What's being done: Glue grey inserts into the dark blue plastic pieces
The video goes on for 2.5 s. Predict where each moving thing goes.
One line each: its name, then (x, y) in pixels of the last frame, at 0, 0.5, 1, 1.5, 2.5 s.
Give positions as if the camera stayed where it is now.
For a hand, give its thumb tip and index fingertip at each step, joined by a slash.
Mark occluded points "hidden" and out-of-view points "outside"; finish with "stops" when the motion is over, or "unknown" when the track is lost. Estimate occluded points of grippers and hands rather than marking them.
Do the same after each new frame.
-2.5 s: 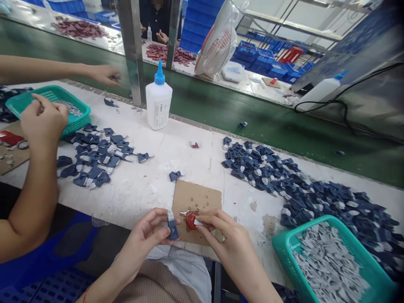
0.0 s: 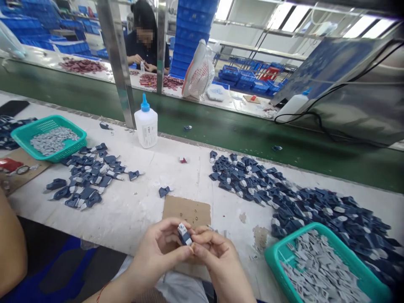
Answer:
dark blue plastic piece with grey tip: (185, 235) (182, 142) (170, 129) stops
dark blue plastic piece with grey tip: (187, 128) (187, 128) (192, 126) (197, 124) (172, 246)
left hand: (192, 244)/(190, 228) (196, 140)/(195, 136) (193, 119)/(191, 121) (196, 120)/(196, 120) (177, 235)/(180, 231)

